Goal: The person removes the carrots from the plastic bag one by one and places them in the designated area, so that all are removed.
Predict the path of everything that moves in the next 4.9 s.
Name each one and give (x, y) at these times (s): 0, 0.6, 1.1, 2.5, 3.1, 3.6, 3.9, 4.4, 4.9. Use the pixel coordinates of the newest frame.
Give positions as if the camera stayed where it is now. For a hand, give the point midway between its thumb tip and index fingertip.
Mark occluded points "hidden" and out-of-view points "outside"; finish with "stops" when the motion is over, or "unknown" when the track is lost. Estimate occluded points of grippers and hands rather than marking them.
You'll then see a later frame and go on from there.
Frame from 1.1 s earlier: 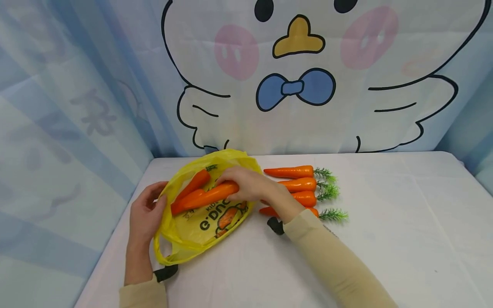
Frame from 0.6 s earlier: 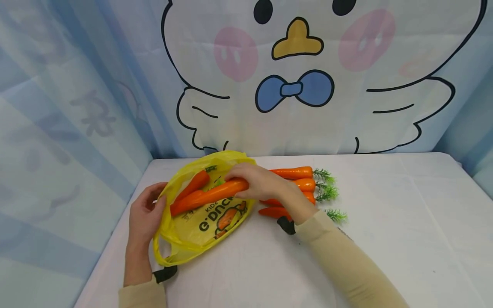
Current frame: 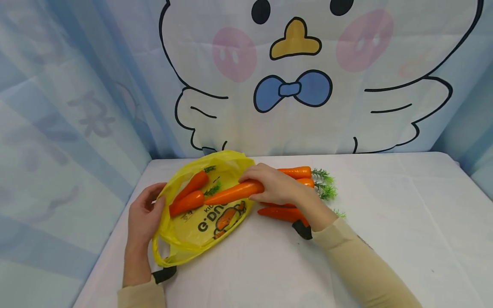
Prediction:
orange toy carrot: (238, 192) (258, 192) (274, 192) (331, 179) (351, 173) (366, 173) (366, 173) stops
right hand: (245, 190) (263, 192) (277, 193) (332, 181) (352, 176) (366, 175) (365, 176) (368, 177) (369, 178)

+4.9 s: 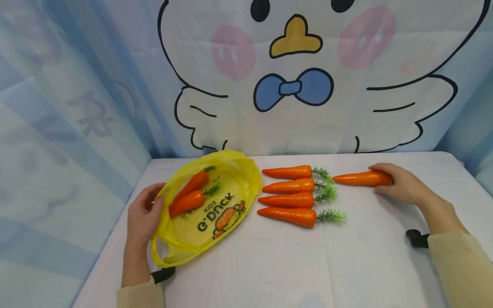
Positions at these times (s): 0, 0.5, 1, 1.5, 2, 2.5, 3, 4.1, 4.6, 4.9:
right hand: (371, 178) (371, 175) (363, 168) (334, 161) (303, 162) (275, 165) (251, 173) (206, 189) (196, 192) (195, 193)

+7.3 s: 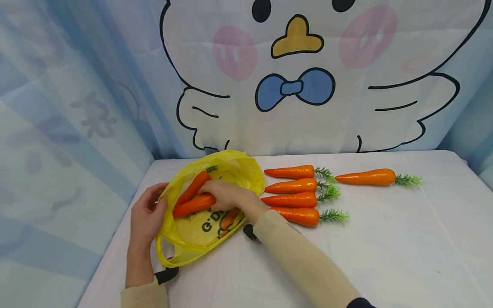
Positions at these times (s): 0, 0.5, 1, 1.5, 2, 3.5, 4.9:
orange toy carrot: (196, 204) (201, 200) (208, 197) (224, 191) (242, 191) (307, 188) (366, 190)
right hand: (207, 201) (215, 196) (220, 194) (236, 190) (253, 190) (319, 189) (372, 192)

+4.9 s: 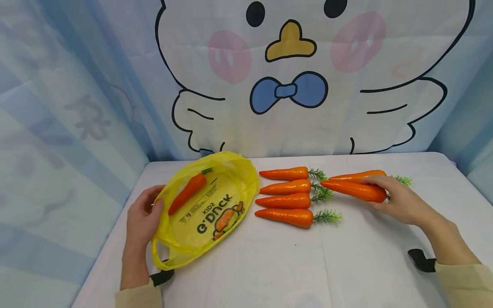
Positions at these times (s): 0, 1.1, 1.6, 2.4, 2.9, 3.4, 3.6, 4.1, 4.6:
orange toy carrot: (357, 190) (369, 195) stops
right hand: (364, 193) (374, 195) (377, 195) (374, 190) (351, 186) (323, 183) (309, 182) (267, 184) (237, 190)

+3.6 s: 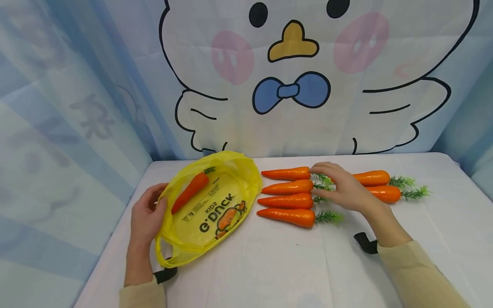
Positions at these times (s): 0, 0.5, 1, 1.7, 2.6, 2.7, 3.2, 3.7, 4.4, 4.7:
right hand: (311, 182) (270, 184) (239, 190) (214, 194) (201, 191) (200, 192) (194, 191) (193, 192) (198, 190) (200, 191)

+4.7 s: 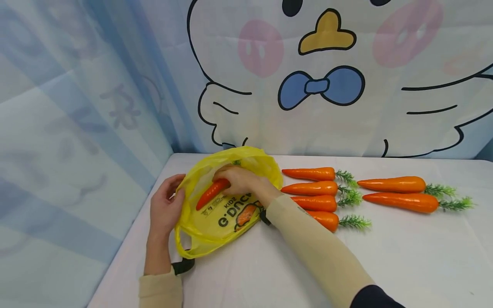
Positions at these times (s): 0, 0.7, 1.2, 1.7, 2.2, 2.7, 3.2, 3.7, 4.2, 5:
orange toy carrot: (213, 191) (219, 195) (219, 197) (221, 199) (221, 199) (231, 200) (254, 197) (286, 193) (318, 191) (360, 196)
right hand: (219, 186) (225, 191) (226, 193) (228, 194) (229, 195) (238, 197) (260, 195) (291, 192) (323, 191) (362, 197)

